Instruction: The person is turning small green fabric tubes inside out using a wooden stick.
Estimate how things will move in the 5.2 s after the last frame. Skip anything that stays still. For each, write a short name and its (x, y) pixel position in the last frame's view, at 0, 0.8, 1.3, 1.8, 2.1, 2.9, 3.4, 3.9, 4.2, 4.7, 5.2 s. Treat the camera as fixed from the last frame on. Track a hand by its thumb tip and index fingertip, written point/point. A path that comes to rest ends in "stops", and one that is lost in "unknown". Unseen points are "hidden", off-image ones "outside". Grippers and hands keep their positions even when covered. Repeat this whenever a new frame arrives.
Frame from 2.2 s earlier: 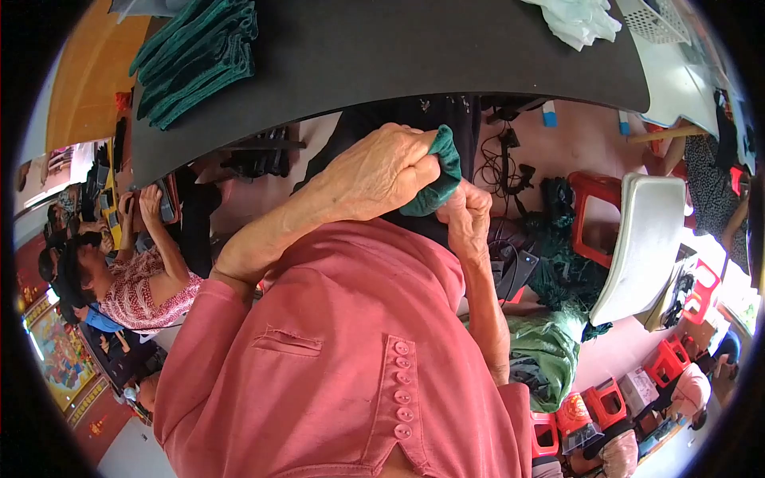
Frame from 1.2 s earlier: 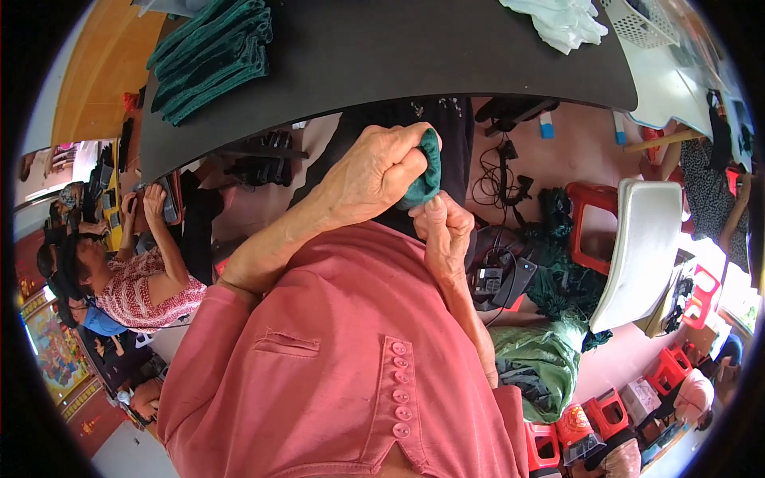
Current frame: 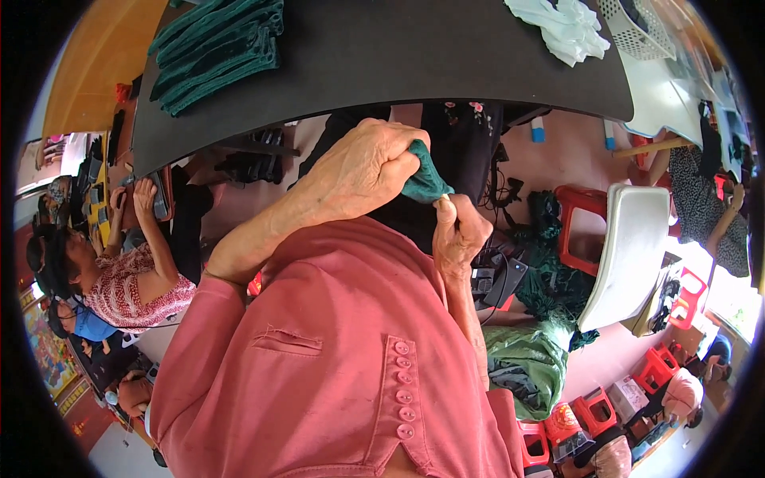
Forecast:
green velvet fabric tube: (424, 177) (437, 169) (441, 161) (451, 163) (439, 165) (446, 157) (458, 156) (453, 159) (455, 162) (469, 159) (474, 158)
wooden stick: (446, 198) hidden hidden (468, 195) hidden hidden hidden hidden hidden hidden hidden
left hand: (407, 156)/(404, 160) (412, 166)/(398, 168) (423, 153)/(438, 150) (414, 152)/(445, 142) (425, 150)/(430, 147) (435, 151)/(426, 152) (448, 144)/(436, 148) (444, 140)/(438, 152) (447, 148)/(437, 159) (459, 147)/(446, 152) (456, 158)/(440, 154)
right hand: (440, 196)/(443, 201) (453, 186)/(455, 194) (448, 187)/(426, 209) (458, 188)/(470, 182) (454, 190)/(446, 195) (455, 176)/(456, 186) (462, 176)/(460, 187) (458, 183)/(442, 203) (461, 181)/(451, 199) (471, 175)/(470, 190) (483, 172)/(479, 186)

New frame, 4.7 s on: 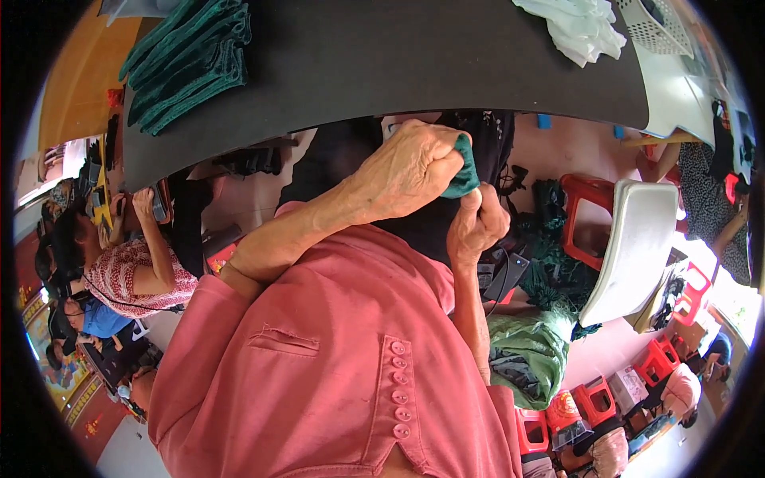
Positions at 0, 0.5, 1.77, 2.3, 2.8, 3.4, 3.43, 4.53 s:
green velvet fabric tube: (464, 170) (471, 166) (458, 188) (492, 151) (490, 160) (509, 170) (505, 173) (507, 158)
wooden stick: hidden hidden (451, 230) (477, 217) (500, 205) (551, 227) (549, 225) (475, 229)
left hand: (454, 156)/(439, 161) (450, 166)/(433, 163) (450, 161)/(442, 181) (485, 160)/(478, 150) (483, 156)/(487, 148) (540, 155)/(520, 159) (543, 156)/(522, 162) (477, 164)/(473, 162)
right hand: (468, 181)/(467, 195) (481, 179)/(477, 192) (470, 186)/(455, 208) (483, 181)/(466, 202) (491, 200)/(492, 189) (531, 215)/(537, 203) (527, 215)/(533, 205) (484, 199)/(459, 210)

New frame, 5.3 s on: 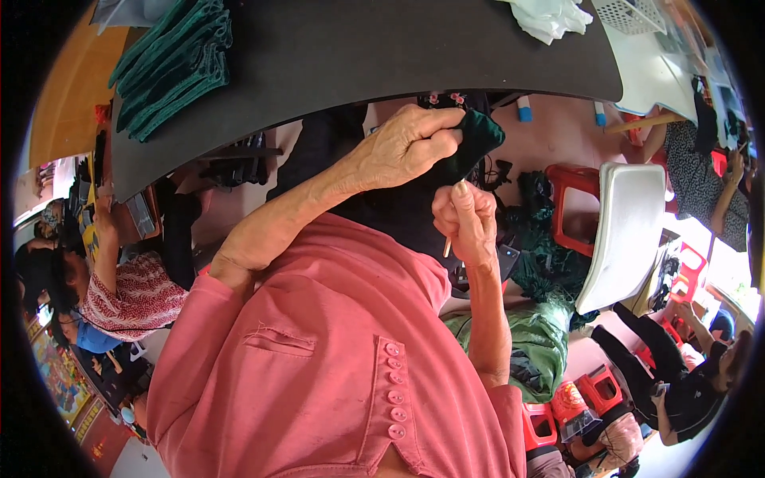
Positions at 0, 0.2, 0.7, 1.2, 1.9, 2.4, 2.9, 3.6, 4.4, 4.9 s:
green velvet fabric tube: (475, 141) (469, 147) (471, 147) (469, 147) (464, 146) (468, 155) (465, 158) (466, 153) (436, 143) (427, 145)
wooden stick: (454, 220) (451, 222) (451, 223) (452, 221) (443, 223) (453, 224) (449, 227) hidden hidden (435, 227)
left hand: (451, 138)/(443, 138) (444, 132)/(445, 136) (451, 136)/(447, 140) (448, 131)/(453, 131) (451, 130)/(471, 130) (454, 136)/(469, 132) (452, 142)/(475, 143) (440, 137)/(433, 138) (421, 125)/(433, 130) (414, 141)/(402, 143)
right hand: (461, 182)/(436, 209) (458, 187)/(435, 213) (458, 188)/(435, 217) (458, 190)/(434, 217) (453, 190)/(427, 221) (464, 194)/(437, 221) (458, 196)/(434, 225) (476, 171)/(476, 179) (439, 177)/(419, 194) (438, 174)/(422, 198)

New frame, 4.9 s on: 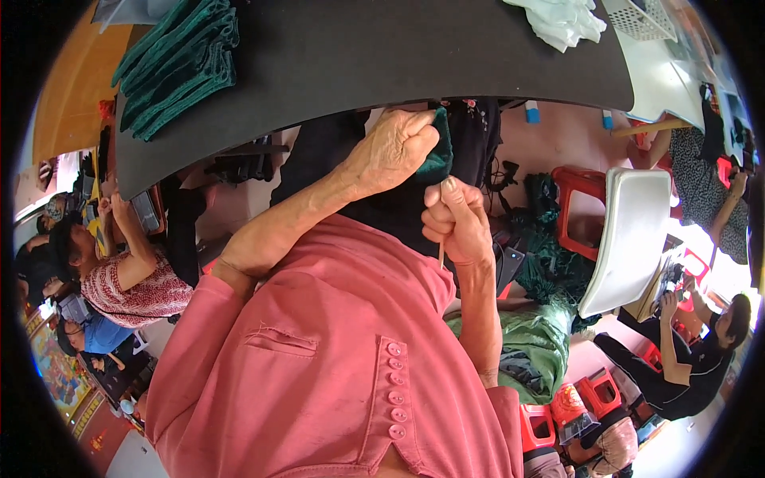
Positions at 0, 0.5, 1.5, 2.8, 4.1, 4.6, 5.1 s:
green velvet fabric tube: (438, 149) (434, 141) (430, 146) (434, 137) (441, 136) (430, 133) (427, 133)
wooden stick: (443, 233) (441, 213) (435, 179) (429, 222) (425, 222) (427, 217) (420, 219)
left hand: (424, 145)/(413, 147) (416, 142)/(408, 143) (412, 138)/(397, 139) (411, 131)/(425, 132) (422, 143)/(408, 146) (412, 138)/(401, 140) (408, 141)/(400, 139)
right hand: (448, 180)/(431, 203) (444, 171)/(427, 186) (428, 180)/(419, 186) (444, 167)/(418, 188) (440, 164)/(417, 185) (433, 161)/(413, 184) (428, 158)/(408, 184)

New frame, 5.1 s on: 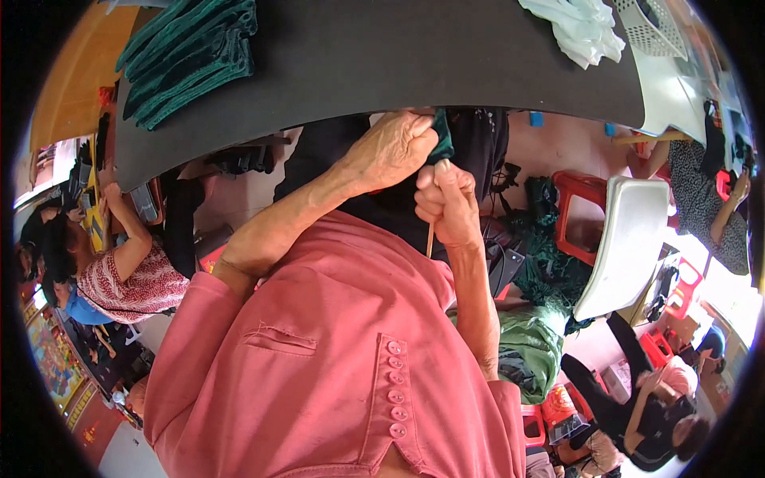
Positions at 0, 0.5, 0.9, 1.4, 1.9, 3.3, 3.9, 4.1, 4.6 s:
green velvet fabric tube: (442, 136) (427, 157) (448, 165) (433, 173) (454, 174) (438, 172) (422, 168) (417, 168) (381, 185)
wooden stick: (433, 221) (460, 206) (523, 174) (546, 184) (513, 131) (523, 188) (507, 182) (506, 177) (477, 180)
left hand: (423, 142)/(415, 140) (424, 160)/(423, 154) (440, 171)/(444, 163) (441, 164)/(442, 178) (460, 169)/(452, 180) (392, 136)/(400, 183) (389, 175)/(388, 185) (374, 171)/(378, 187) (335, 189)/(335, 199)
right hand: (443, 162)/(422, 186) (442, 209)/(449, 219) (471, 188)/(485, 164) (531, 154)/(528, 144) (506, 138)/(482, 144) (507, 172)/(501, 165) (483, 170)/(483, 156) (482, 165)/(483, 151) (442, 185)/(445, 173)

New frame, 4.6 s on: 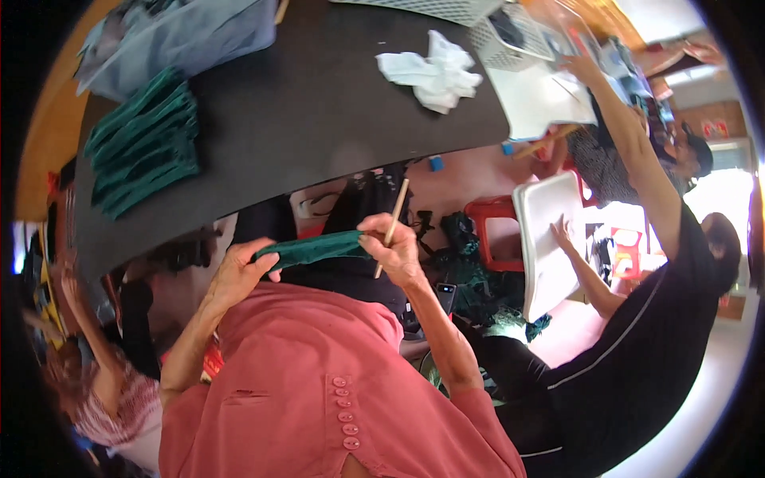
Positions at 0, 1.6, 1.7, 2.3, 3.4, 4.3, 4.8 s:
green velvet fabric tube: (313, 249) (161, 163) (163, 157) (173, 161) hidden hidden hidden
wooden stick: (391, 228) (181, 129) (186, 135) (277, 157) (301, 157) (344, 49) (344, 49)
left hand: (276, 258)/(277, 267) (140, 156)/(138, 145) (140, 162)/(138, 152) (166, 144)/(162, 125) (194, 152)/(181, 123) (363, 170)/(370, 152) (437, 73)/(433, 60)
right hand: (363, 239)/(363, 229) (185, 140)/(180, 130) (188, 144)/(184, 134) (268, 153)/(281, 148) (300, 161)/(300, 149) (437, 70)/(454, 59) (455, 81)/(458, 59)

